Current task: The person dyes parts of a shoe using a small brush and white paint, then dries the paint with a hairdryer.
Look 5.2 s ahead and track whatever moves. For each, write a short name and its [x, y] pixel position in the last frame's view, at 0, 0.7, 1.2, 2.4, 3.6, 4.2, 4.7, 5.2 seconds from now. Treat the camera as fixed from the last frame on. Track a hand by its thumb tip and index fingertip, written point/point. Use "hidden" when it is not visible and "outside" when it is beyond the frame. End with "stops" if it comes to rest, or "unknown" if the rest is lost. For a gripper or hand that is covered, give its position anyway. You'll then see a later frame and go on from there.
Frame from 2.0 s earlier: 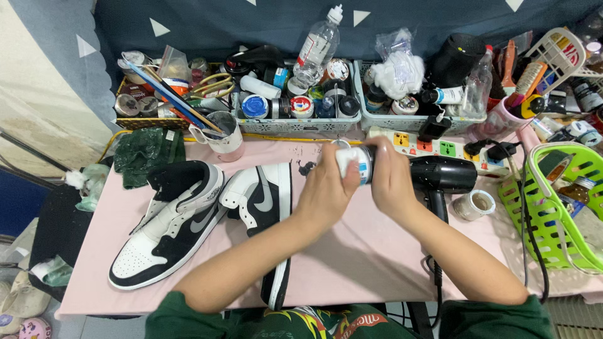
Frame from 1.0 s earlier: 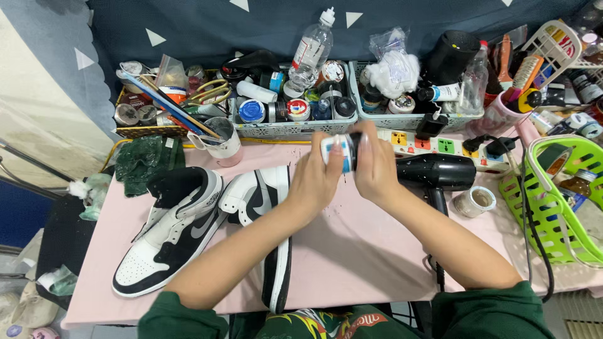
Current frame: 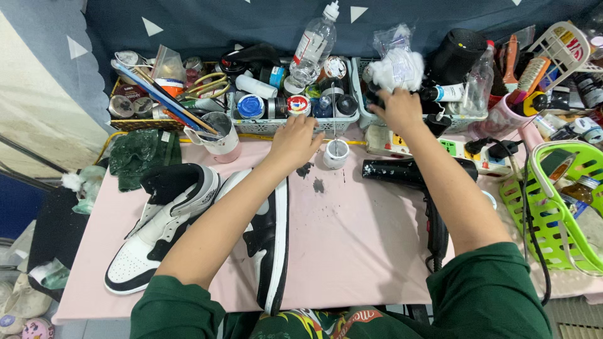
small open jar of white paint: [335, 153] [335, 153] [344, 155] [383, 149] [373, 140] [378, 144] [376, 143] [362, 138]
thin clear-handled paintbrush: [334, 120] [344, 122] [373, 152] [434, 188] [429, 189] [428, 191] [435, 189] [440, 187]
left hand: [322, 137]/[313, 127] [320, 153]/[317, 142] [332, 174]/[342, 148] [355, 188]/[372, 157] [346, 163]/[359, 149] [349, 170]/[367, 152] [349, 169]/[364, 154] [334, 162]/[348, 143]
right hand: [372, 103]/[380, 94] [340, 106]/[348, 107] [377, 153]/[376, 161] [428, 193]/[428, 203] [424, 198]/[430, 198] [424, 201]/[432, 198] [439, 196]/[444, 198] [446, 198]/[451, 200]

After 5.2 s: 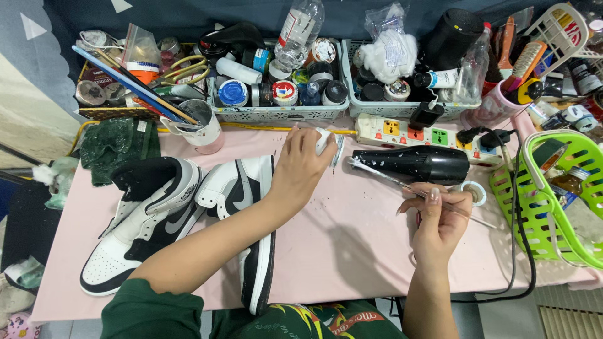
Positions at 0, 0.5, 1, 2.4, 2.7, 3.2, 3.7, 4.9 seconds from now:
small open jar of white paint: [329, 147] [331, 153] [330, 149] [328, 155] [333, 158] [332, 157] [336, 162] [326, 154]
thin clear-handled paintbrush: [424, 195] [424, 189] [419, 196] [428, 197] [422, 192] [428, 192] [438, 196] [425, 217]
left hand: [316, 156]/[330, 135] [320, 173]/[330, 143] [316, 159]/[332, 140] [316, 172]/[327, 141] [319, 176]/[334, 145] [321, 178]/[334, 144] [324, 184]/[336, 150] [242, 196]/[244, 188]
right hand: [434, 194]/[440, 196] [444, 186]/[443, 193] [433, 188]/[432, 197] [438, 196]/[445, 197] [432, 191]/[439, 193] [445, 189]/[448, 196] [454, 192]/[458, 201] [450, 223]/[435, 222]

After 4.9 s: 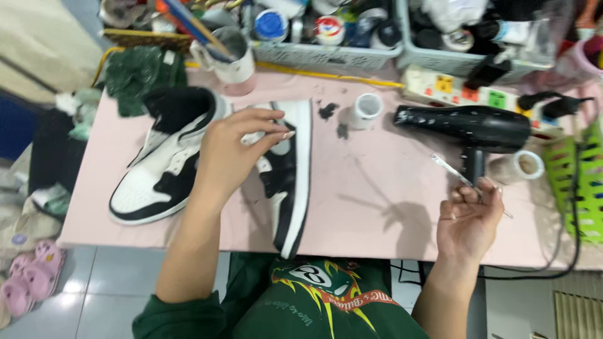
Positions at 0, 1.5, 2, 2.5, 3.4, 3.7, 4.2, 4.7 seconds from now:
thin clear-handled paintbrush: [471, 186] [412, 205] [352, 140] [326, 128] [313, 110] [313, 110] [341, 126] [428, 129]
black, white and grey high-top sneaker: [283, 171] [287, 162] [287, 157] [286, 151] [286, 151] [286, 153] [284, 154] [282, 162]
left hand: [281, 140]/[284, 131] [298, 170]/[238, 128] [295, 168]/[242, 125] [296, 167]/[242, 125] [302, 178]/[243, 127] [300, 179]/[242, 128] [298, 178]/[240, 126] [289, 174]/[237, 132]
right hand: [499, 195]/[482, 191] [458, 214]/[454, 230] [423, 144]/[425, 148] [416, 147]/[415, 150] [392, 135]/[399, 134] [385, 144]/[393, 143] [437, 136]/[425, 174] [491, 160]/[487, 166]

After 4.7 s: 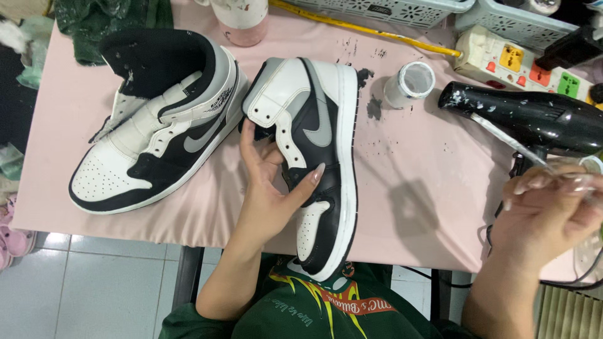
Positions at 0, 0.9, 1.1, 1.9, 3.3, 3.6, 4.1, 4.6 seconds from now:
thin clear-handled paintbrush: [537, 160] [408, 189] stops
black, white and grey high-top sneaker: [311, 162] [328, 122] [326, 125] [326, 120] [319, 125] stops
black hairdryer: [532, 119] [543, 127] [548, 138] [533, 288] [517, 270] [512, 293] [512, 276] [518, 284]
left hand: [318, 176]/[253, 116] [328, 166]/[255, 111] [330, 166]/[258, 116] [329, 161]/[266, 110] [322, 163]/[259, 110] stops
right hand: [569, 183]/[560, 188] [508, 173]/[538, 170] [510, 189]/[526, 189] [553, 252]/outside [558, 242]/outside [562, 241]/outside [561, 239]/outside [564, 236]/outside

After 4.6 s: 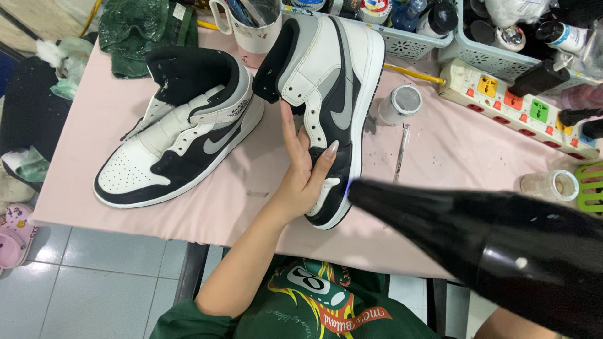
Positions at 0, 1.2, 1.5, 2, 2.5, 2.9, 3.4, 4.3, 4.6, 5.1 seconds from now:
small open jar of white paint: [399, 105] [399, 105] [399, 105] [399, 105] [399, 105] [376, 75] [400, 102] stops
thin clear-handled paintbrush: [400, 157] [400, 157] [404, 172] [569, 79] outside outside outside outside outside outside
black, white and grey high-top sneaker: [330, 117] [324, 142] [338, 124] stops
black hairdryer: [499, 245] [541, 122] stops
left hand: [329, 149]/[283, 103] [315, 145]/[274, 108] [308, 160]/[279, 105] [253, 70]/[239, 31] [352, 55]/[347, 46] [388, 32]/[357, 30] [440, 40]/[420, 41] outside outside outside
right hand: [538, 216]/[569, 214] [452, 192]/[450, 172] [406, 189]/[390, 178] [511, 88]/[533, 85] outside outside outside outside outside outside

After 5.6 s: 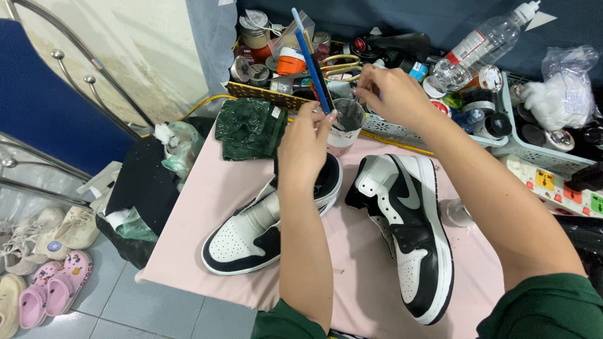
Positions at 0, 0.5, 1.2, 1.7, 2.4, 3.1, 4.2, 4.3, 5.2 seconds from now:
black, white and grey high-top sneaker: [259, 221] [259, 221] [266, 206] [231, 196] [210, 215] [200, 239] stops
dark green paint-stained cloth: [251, 128] [251, 128] [251, 128] [251, 128] [251, 128] [236, 118] [256, 103] [275, 135] [315, 243]
left hand: [332, 116]/[317, 106] [311, 146]/[309, 145] [331, 183]/[316, 172] [203, 230]/[218, 216] [217, 245]/[201, 230] [273, 122]/[267, 118] [249, 100]/[218, 87] [254, 114]/[223, 105] [340, 151]/[295, 111]
right hand: [358, 93]/[365, 90] [356, 108]/[360, 103] [354, 108]/[358, 102] [355, 104]/[358, 100] [358, 102]/[360, 99] [350, 95]/[355, 91] [353, 101]/[356, 97] [354, 102]/[356, 97] [358, 89]/[369, 86]

